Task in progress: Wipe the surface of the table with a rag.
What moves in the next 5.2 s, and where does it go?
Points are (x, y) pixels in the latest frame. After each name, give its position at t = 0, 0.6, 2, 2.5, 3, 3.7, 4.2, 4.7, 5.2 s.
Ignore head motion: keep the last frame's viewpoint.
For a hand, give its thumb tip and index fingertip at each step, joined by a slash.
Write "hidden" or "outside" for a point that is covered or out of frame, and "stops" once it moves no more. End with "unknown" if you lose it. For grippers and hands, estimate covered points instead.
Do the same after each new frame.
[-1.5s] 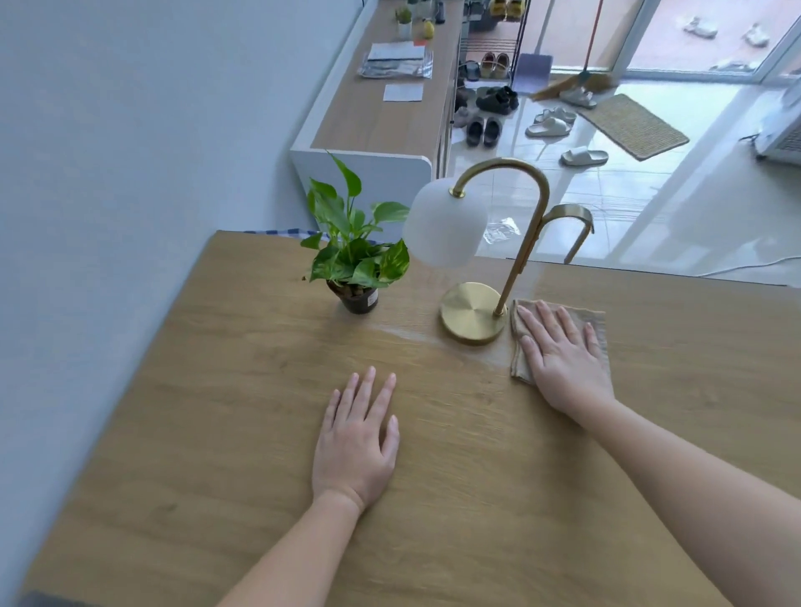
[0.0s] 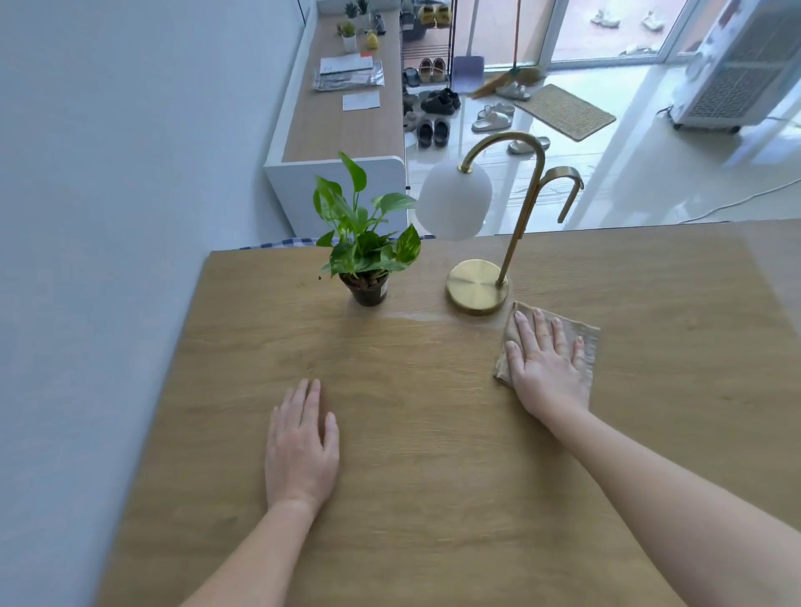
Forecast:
folded beige rag: (547, 353) (461, 368) (405, 357) (387, 359) (363, 361) (438, 364) (520, 368) (554, 323) (555, 265)
left hand: (328, 416)/(314, 387) (284, 429)/(268, 392) (284, 429)/(267, 390) (284, 427)/(266, 389) (283, 428)/(267, 389) (283, 426)/(266, 389) (326, 406)/(310, 378) (408, 366)/(385, 334) (411, 362)/(390, 329)
right hand: (515, 340)/(523, 311) (430, 354)/(455, 324) (373, 347)/(391, 316) (353, 340)/(380, 311) (335, 349)/(354, 319) (411, 344)/(433, 317) (488, 349)/(508, 322) (522, 312)/(530, 288) (521, 257)/(525, 239)

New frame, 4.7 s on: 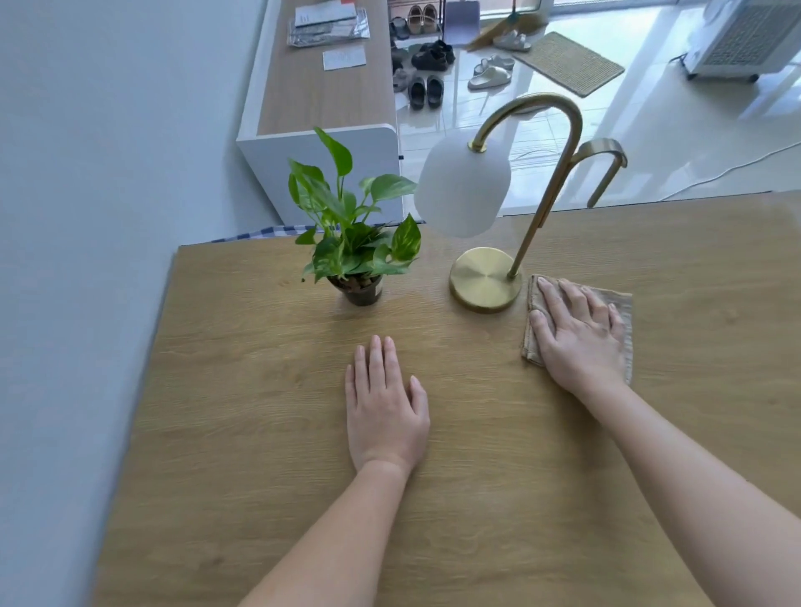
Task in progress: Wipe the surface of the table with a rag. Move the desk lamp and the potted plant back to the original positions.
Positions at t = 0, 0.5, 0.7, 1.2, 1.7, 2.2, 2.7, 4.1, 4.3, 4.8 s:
folded beige rag: (578, 325) (572, 258) (571, 262) (581, 381) (464, 561) (395, 549) (480, 514) (455, 561) stops
left hand: (411, 378)/(383, 341) (414, 373)/(388, 335) (413, 372)/(385, 335) (382, 424)/(366, 387) (267, 541)/(247, 495) (267, 543)/(247, 497) (271, 543)/(246, 496) (471, 217)/(444, 158) (501, 158)/(467, 104) (500, 136)/(499, 126)
right hand: (539, 310)/(547, 280) (537, 245)/(540, 221) (536, 253)/(537, 227) (535, 374)/(548, 336) (408, 592)/(406, 526) (331, 572)/(343, 508) (421, 516)/(439, 460) (537, 318)/(558, 276) (525, 282)/(547, 246) (525, 253)/(520, 264)

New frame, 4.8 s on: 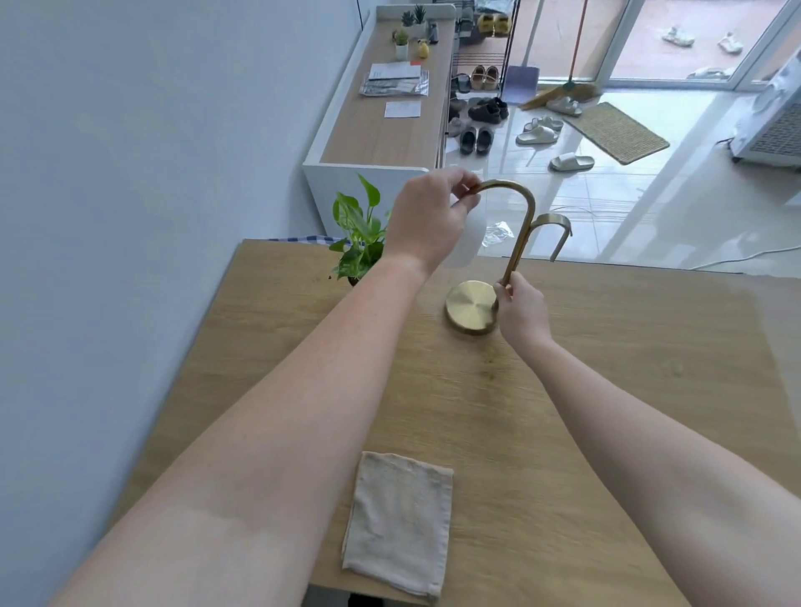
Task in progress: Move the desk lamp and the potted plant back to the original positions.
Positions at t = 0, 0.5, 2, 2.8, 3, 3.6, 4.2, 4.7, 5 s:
brass desk lamp with white shade: (494, 255) (493, 327) (497, 377) stops
green potted plant: (360, 243) (360, 243) (360, 243) (360, 243) (360, 243) (363, 251) (342, 278) (336, 328) (346, 344)
left hand: (472, 199)/(473, 192) (465, 277)/(469, 262) (444, 323)/(443, 301) (280, 280)/(317, 288) (296, 268)/(328, 279) (319, 261)/(345, 266) (285, 292)/(328, 298) (286, 351)/(318, 348) (290, 366)/(319, 360)
right hand: (501, 286)/(497, 294) (501, 350)/(498, 358) (513, 414)/(520, 417) (399, 321)/(389, 315) (395, 298)/(388, 291) (399, 281)/(392, 282) (389, 309)/(374, 312) (381, 359)/(365, 359) (381, 383)/(370, 375)

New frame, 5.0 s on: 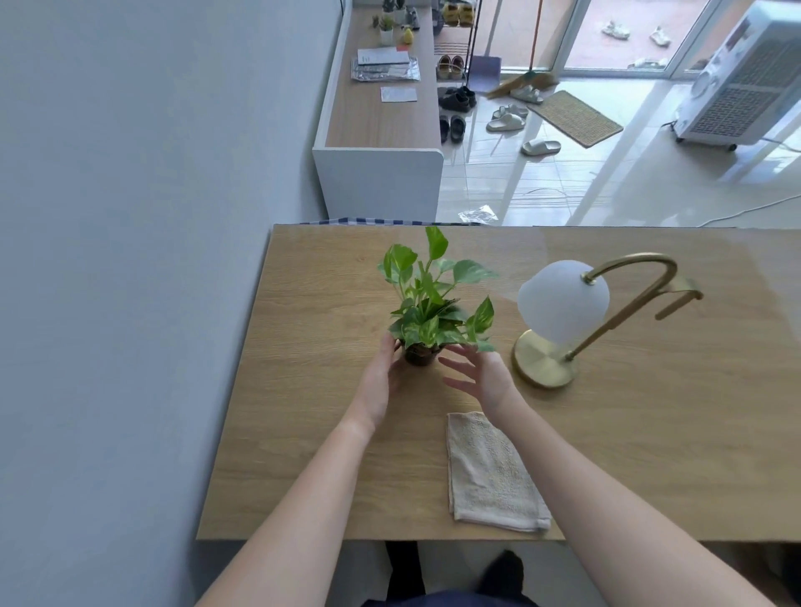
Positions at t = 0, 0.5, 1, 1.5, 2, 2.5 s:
folded beige rag: (496, 472) (496, 472) (498, 472) (500, 472) (630, 444) (671, 507)
left hand: (389, 332)/(404, 328) (426, 401)/(431, 399) (460, 424)/(457, 424) (469, 424)/(471, 425) (612, 438)/(616, 439) (640, 468)/(643, 467)
right hand: (465, 344)/(450, 339) (533, 416)/(527, 416) (527, 431)/(531, 426) (541, 434)/(544, 436) (698, 449)/(695, 445) (722, 471)/(718, 470)

